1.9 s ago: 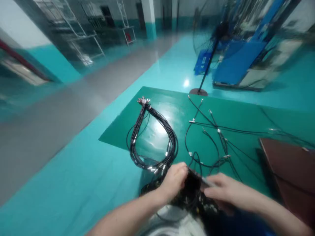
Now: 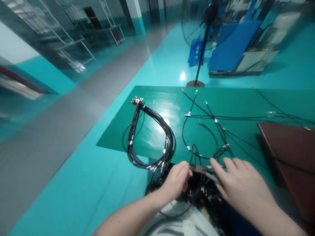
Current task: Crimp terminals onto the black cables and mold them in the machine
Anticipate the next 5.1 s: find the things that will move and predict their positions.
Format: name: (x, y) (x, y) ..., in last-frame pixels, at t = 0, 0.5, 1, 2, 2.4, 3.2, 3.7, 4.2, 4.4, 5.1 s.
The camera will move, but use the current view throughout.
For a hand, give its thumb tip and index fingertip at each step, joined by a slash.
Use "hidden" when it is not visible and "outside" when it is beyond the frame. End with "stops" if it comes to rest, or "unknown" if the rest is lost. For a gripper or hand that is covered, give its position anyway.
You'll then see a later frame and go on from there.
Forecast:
grey-handled pliers: (207, 172) (205, 172) (201, 176) (209, 170) (209, 170) (208, 170) (206, 175) (199, 174) (197, 175) (207, 160)
left hand: (189, 166)/(190, 176) (186, 166)/(190, 176) (186, 165)/(187, 174) (191, 162)/(193, 171) (192, 163)/(194, 171) (191, 168)/(190, 175) (183, 171)/(177, 175) (179, 166)/(178, 173) (180, 160)/(178, 167) (185, 157)/(189, 162)
right hand: (216, 177)/(212, 160) (219, 174)/(210, 160) (206, 178)/(208, 185) (220, 176)/(216, 161) (221, 176)/(216, 162) (221, 175)/(213, 157) (216, 182)/(220, 189) (206, 182)/(202, 192) (199, 183)/(193, 195) (221, 167)/(211, 149)

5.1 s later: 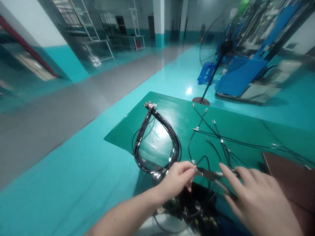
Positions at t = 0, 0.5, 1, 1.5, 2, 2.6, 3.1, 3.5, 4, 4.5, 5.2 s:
grey-handled pliers: (215, 178) (224, 182) (222, 182) (219, 183) (217, 189) (193, 164) (189, 160) (199, 170) (212, 185) (207, 186) (208, 191)
black cable with metal terminals: (207, 159) (208, 163) (206, 163) (205, 163) (205, 163) (188, 169) (185, 169) (187, 221) (198, 219) (197, 221) (202, 168)
left hand: (196, 170)/(198, 176) (205, 177)/(207, 181) (203, 178)/(204, 183) (201, 179)/(202, 185) (196, 178)/(197, 185) (182, 171)/(180, 181) (180, 173)/(180, 179) (186, 166)/(184, 172) (197, 172)/(199, 180) (193, 174)/(193, 181) (194, 177)/(191, 182)
right hand: (229, 187)/(220, 167) (240, 194)/(230, 174) (236, 194)/(226, 171) (233, 191)/(223, 172) (224, 194)/(227, 205) (195, 170)/(192, 168) (191, 167)/(191, 168) (205, 177)/(199, 161) (226, 197)/(218, 175) (218, 195)/(210, 179) (217, 208)/(204, 203)

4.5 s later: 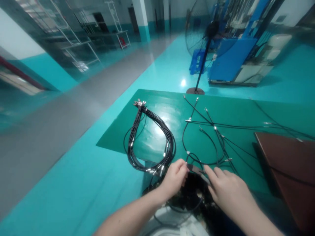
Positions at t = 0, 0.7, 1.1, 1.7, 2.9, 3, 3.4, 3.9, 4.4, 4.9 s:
grey-handled pliers: (203, 174) (202, 179) (203, 175) (203, 182) (206, 179) (206, 179) (205, 183) (207, 179) (205, 181) (208, 185)
black cable with metal terminals: (193, 210) (195, 157) (196, 156) (197, 159) (199, 158) (199, 158) (200, 159) (201, 162) (199, 161) (204, 167)
left hand: (187, 165)/(188, 172) (187, 168)/(184, 174) (186, 165)/(186, 172) (186, 174)/(182, 176) (191, 170)/(188, 175) (192, 171)/(189, 176) (190, 173)/(187, 177) (192, 176)/(189, 179) (186, 173)/(185, 179) (188, 179)/(185, 183)
right hand: (213, 181)/(205, 167) (211, 194)/(200, 192) (211, 182)/(204, 165) (212, 189)/(203, 176) (217, 187)/(208, 169) (218, 187)/(208, 169) (216, 191)/(208, 178) (216, 186)/(209, 168) (215, 189)/(207, 178) (219, 201)/(211, 207)

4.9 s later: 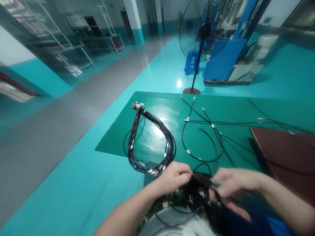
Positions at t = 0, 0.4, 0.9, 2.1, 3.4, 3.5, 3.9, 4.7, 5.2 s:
grey-handled pliers: (209, 181) (206, 172) (205, 171) (195, 151) (204, 166) (204, 167) (205, 168) (203, 167) (202, 164)
black cable with metal terminals: (204, 164) (198, 155) (197, 154) (188, 159) (200, 154) (200, 154) (198, 157) (194, 158) (198, 154)
left hand: (189, 176)/(187, 181) (190, 168)/(189, 174) (190, 167)/(191, 173) (180, 157)/(183, 167) (190, 159)/(192, 161) (190, 159)/(192, 162) (189, 158)/(189, 163) (186, 157)/(186, 163) (187, 159)/(191, 162)
right hand: (221, 195)/(213, 202) (216, 179)/(208, 163) (221, 176)/(207, 161) (193, 156)/(192, 158) (221, 175)/(211, 160) (218, 174)/(209, 160) (213, 174)/(206, 169) (207, 176)/(209, 179) (217, 170)/(207, 161)

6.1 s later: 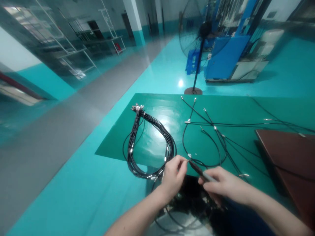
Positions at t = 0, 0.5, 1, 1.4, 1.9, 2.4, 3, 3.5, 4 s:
grey-handled pliers: (204, 175) (207, 169) (205, 147) (193, 127) (167, 119) stops
black cable with metal terminals: (198, 161) (201, 160) (199, 163) (175, 174) (168, 175) (180, 184) (186, 199) (186, 201) (188, 206)
left hand: (186, 161)/(188, 165) (188, 165)/(185, 165) (177, 155)/(180, 159) (154, 138)/(156, 146) (151, 143)/(152, 147) (170, 140)/(167, 145) (183, 151)/(183, 151) (190, 154)/(191, 158) (192, 157)/(193, 159)
right hand: (204, 187)/(202, 185) (210, 174)/(214, 181) (211, 149)/(210, 147) (191, 131)/(193, 131) (162, 117)/(168, 116) (187, 128)/(186, 129) (196, 141)/(194, 142) (195, 159)/(195, 162) (212, 151)/(206, 152)

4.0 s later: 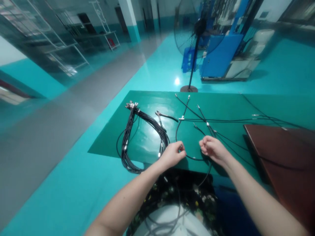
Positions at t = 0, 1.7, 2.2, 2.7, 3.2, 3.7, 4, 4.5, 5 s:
black cable with metal terminals: (179, 197) (195, 233) (228, 225) (196, 169) (191, 139) stops
black cable with metal terminals: (258, 157) (258, 157) (258, 157) (258, 157) (267, 163) (269, 165) (266, 166) (221, 152) (229, 153)
left hand: (185, 152)/(185, 154) (242, 215)/(235, 212) (242, 139)/(243, 147) (192, 120)/(191, 117) (190, 129)/(191, 128) (212, 147)/(212, 152) (208, 159)/(204, 158) (186, 158)/(185, 157) (181, 155)/(183, 156)

